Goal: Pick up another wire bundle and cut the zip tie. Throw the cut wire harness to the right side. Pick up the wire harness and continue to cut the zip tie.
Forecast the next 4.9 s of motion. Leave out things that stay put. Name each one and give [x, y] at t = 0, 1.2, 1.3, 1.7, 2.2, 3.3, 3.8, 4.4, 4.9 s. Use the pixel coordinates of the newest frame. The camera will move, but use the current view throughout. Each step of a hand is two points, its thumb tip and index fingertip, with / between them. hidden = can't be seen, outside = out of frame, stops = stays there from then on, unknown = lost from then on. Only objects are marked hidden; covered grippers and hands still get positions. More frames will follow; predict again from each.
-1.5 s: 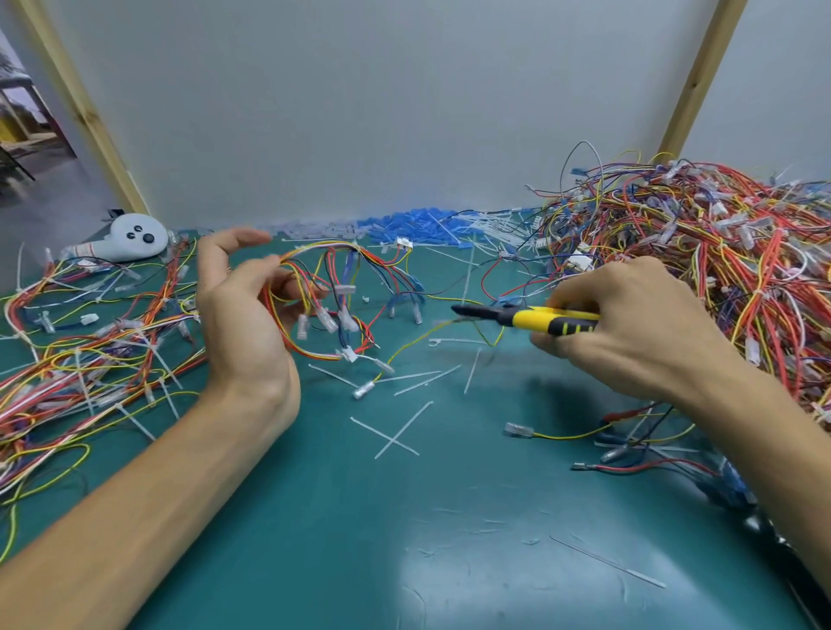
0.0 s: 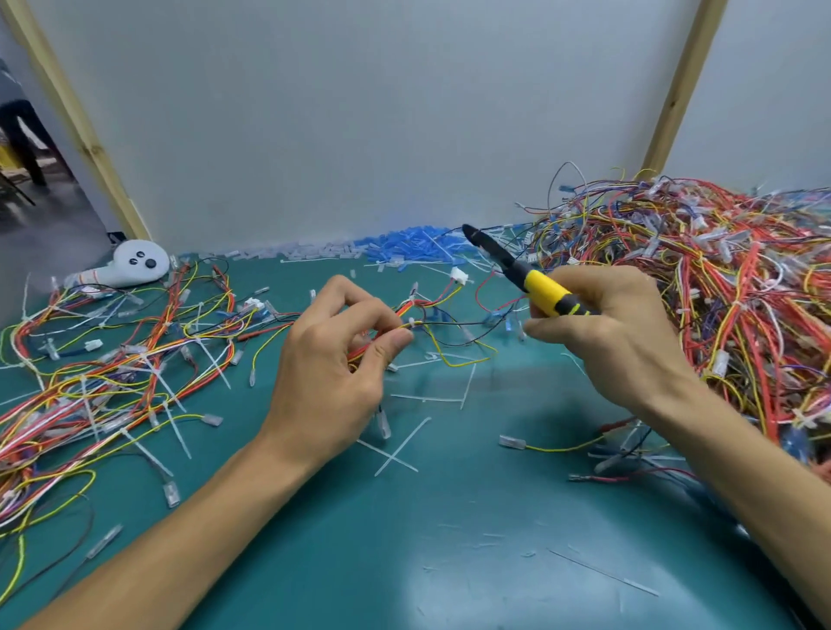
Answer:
yellow and black cutting pliers: [530, 279] [450, 418] [451, 416] [469, 360] [460, 365] [508, 298] [550, 260] [491, 312] [493, 317]
multicolored wire harness: hidden hidden hidden [105, 382] outside [420, 352] [347, 335] [339, 341] [364, 365]
left hand: [402, 331]/[399, 343] [452, 164]/[458, 185] [328, 234]/[341, 244] [173, 382]/[154, 367] outside [442, 326]/[450, 327] [368, 273]/[394, 308] [389, 294]/[376, 318] [427, 324]/[379, 319]
right hand: [528, 325]/[549, 326] [478, 431]/[487, 404] [475, 432]/[486, 404] [470, 392]/[492, 378] [458, 396]/[486, 387] [484, 319]/[472, 329] [520, 279]/[525, 296] [466, 356]/[487, 354] [474, 365]/[474, 361]

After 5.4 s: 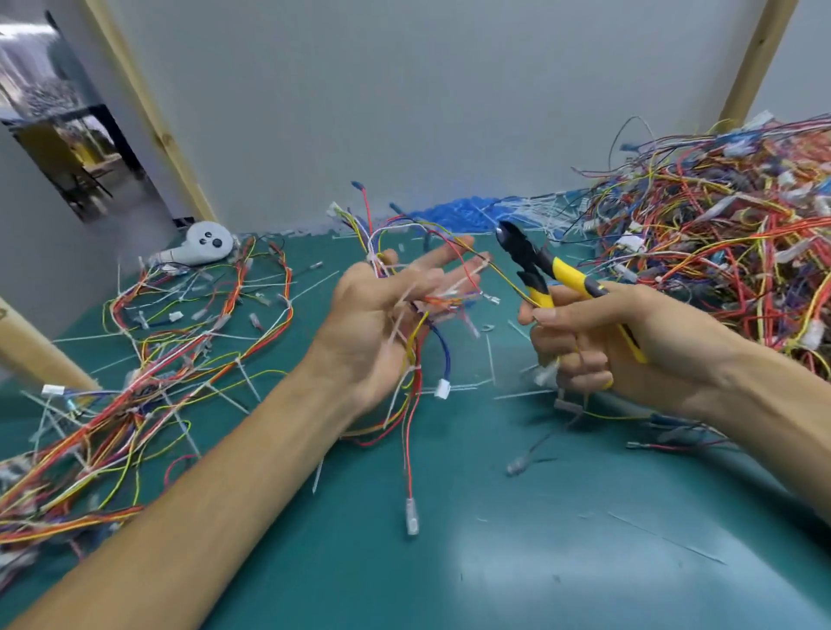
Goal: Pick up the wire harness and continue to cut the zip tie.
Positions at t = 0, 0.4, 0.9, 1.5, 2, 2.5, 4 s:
yellow and black cutting pliers: [552, 273] [572, 269] [530, 296] [525, 295] [540, 301] [561, 263] [558, 268]
multicolored wire harness: [405, 325] [412, 332] [391, 330] [394, 337] [401, 336] [396, 330] [455, 297]
left hand: [448, 285]/[406, 262] [471, 307]/[414, 267] [441, 276]/[380, 259] [444, 275]/[394, 269] [442, 268]/[392, 267] [435, 272]/[392, 270] [421, 260]/[466, 289]
right hand: [535, 323]/[519, 324] [557, 298]/[546, 310] [526, 322]/[537, 290] [537, 295]/[545, 260] [520, 317]/[551, 329] [541, 279]/[548, 307] [535, 301]/[566, 308]

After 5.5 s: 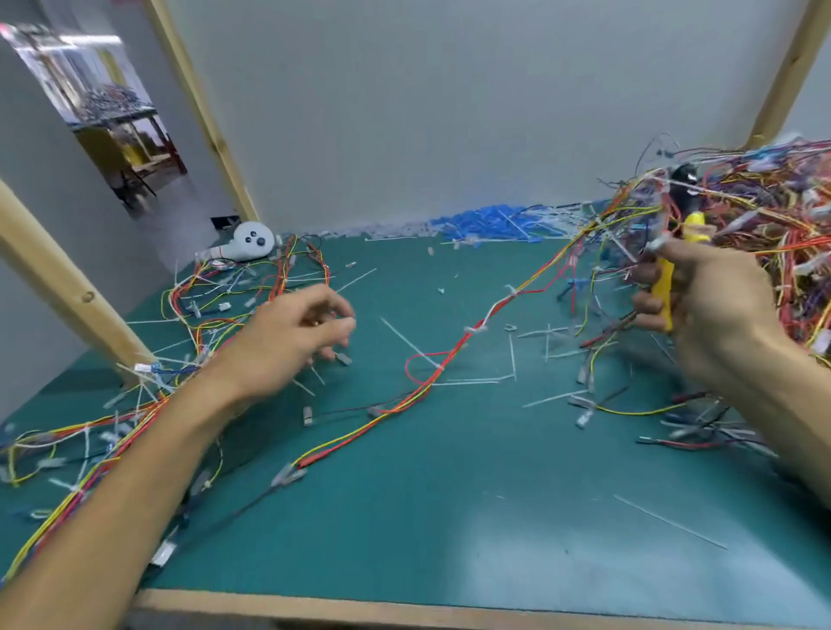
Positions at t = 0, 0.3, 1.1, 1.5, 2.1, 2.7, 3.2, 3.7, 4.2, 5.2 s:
yellow and black cutting pliers: [684, 231] [682, 235] [571, 281] [555, 292] [546, 306] [550, 313] [563, 300] [584, 277] [552, 309] [572, 286]
multicolored wire harness: [500, 309] [512, 320] [510, 340] [491, 349] [481, 358] [478, 361] [483, 352] [497, 332] [477, 318] [474, 317]
left hand: [357, 326]/[352, 323] [352, 389]/[345, 388] [506, 274]/[512, 290] [478, 288]/[487, 285] [502, 311]/[475, 314] [502, 315]/[494, 309] [502, 315]/[517, 299] [493, 304]/[489, 287] [458, 281]/[441, 260] [453, 282]/[439, 260]
right hand: [649, 241]/[655, 249] [647, 238]/[650, 245] [555, 299]/[587, 298] [539, 315]/[572, 305] [531, 328]/[558, 310] [553, 331]/[569, 323] [549, 323]/[580, 322] [562, 303]/[593, 300] [530, 343]/[566, 335] [554, 326]/[570, 317]

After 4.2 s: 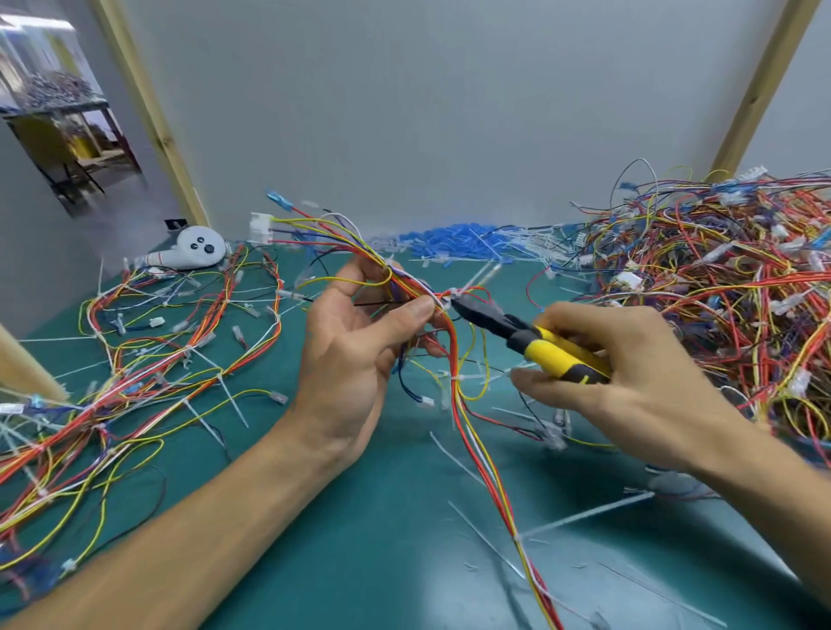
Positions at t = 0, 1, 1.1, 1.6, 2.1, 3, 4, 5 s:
yellow and black cutting pliers: [532, 342] [555, 317] [542, 335] [554, 310] [551, 319] [530, 346] [558, 310] [517, 352]
multicolored wire harness: [449, 351] [446, 350] [446, 348] [450, 348] [459, 353] [457, 345] [427, 329] [424, 330]
left hand: [429, 307]/[409, 282] [423, 308]/[407, 282] [424, 308]/[408, 281] [430, 312]/[417, 285] [441, 323]/[432, 290] [429, 309]/[413, 283] [388, 284]/[393, 277] [383, 280]/[390, 275]
right hand: [507, 380]/[548, 372] [536, 362]/[552, 351] [519, 377]/[546, 362] [571, 328]/[575, 286] [577, 335]/[568, 293] [511, 382]/[528, 361] [540, 349]/[552, 344] [499, 382]/[530, 364]

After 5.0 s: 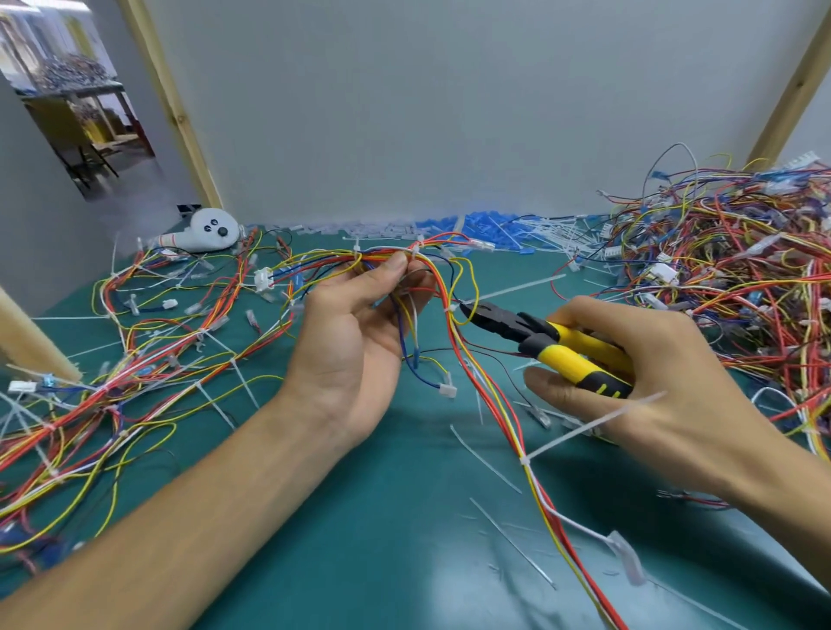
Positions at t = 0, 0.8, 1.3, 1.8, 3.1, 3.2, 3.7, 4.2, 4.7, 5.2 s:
yellow and black cutting pliers: [548, 344] [586, 314] [547, 370] [585, 325] [578, 337] [571, 340] [565, 352] [586, 312] [564, 320] [555, 332]
multicolored wire harness: [449, 318] [438, 309] [420, 322] [431, 324] [457, 330] [452, 327] [463, 342] [458, 324] [414, 353] [449, 340]
left hand: [407, 264]/[414, 259] [390, 261]/[402, 257] [344, 252]/[346, 247] [347, 252]/[351, 249] [457, 317]/[446, 329] [453, 317]/[445, 327] [460, 329]/[453, 344] [453, 307]/[445, 323] [413, 333]/[382, 330] [433, 366]/[452, 315]
right hand: [529, 376]/[561, 358] [554, 347]/[599, 342] [544, 412]/[541, 370] [571, 364]/[607, 371] [577, 368]/[583, 349] [571, 365]/[572, 348] [582, 377]/[564, 346] [589, 373]/[604, 373] [548, 356]/[575, 351] [536, 358]/[554, 366]

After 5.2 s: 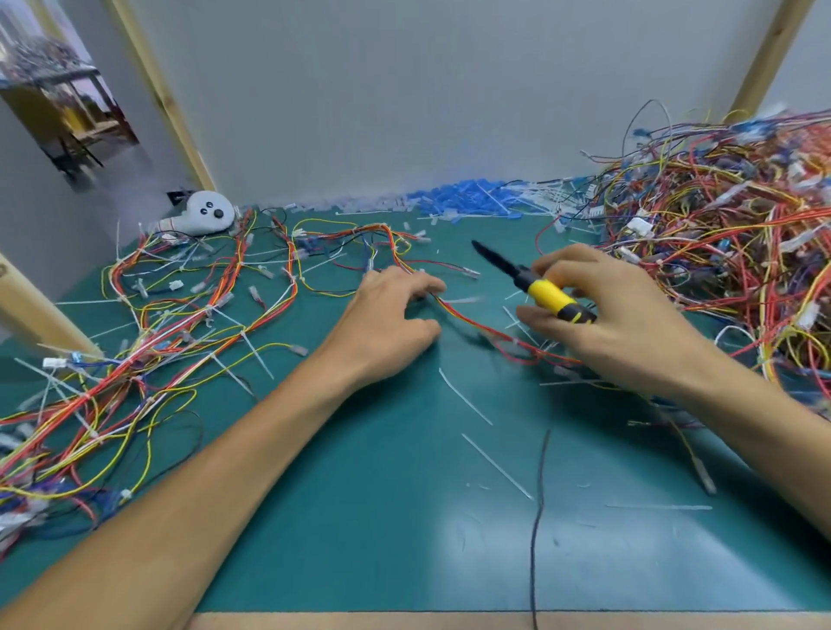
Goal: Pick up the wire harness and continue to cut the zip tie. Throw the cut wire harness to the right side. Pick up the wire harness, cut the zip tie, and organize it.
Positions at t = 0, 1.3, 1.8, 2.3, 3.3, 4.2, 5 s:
yellow and black cutting pliers: [535, 286] hidden [824, 23] [508, 271] [561, 260] [605, 211] [687, 160]
multicolored wire harness: [441, 303] hidden [719, 229] hidden hidden hidden hidden
multicolored wire harness: hidden hidden hidden hidden [405, 346] [474, 379] [529, 349]
left hand: [427, 327]/[442, 279] [426, 311]/[452, 279] [419, 303]/[444, 277] [314, 307]/[291, 267] [352, 307]/[341, 297] [358, 289]/[362, 272] [321, 308]/[313, 307]

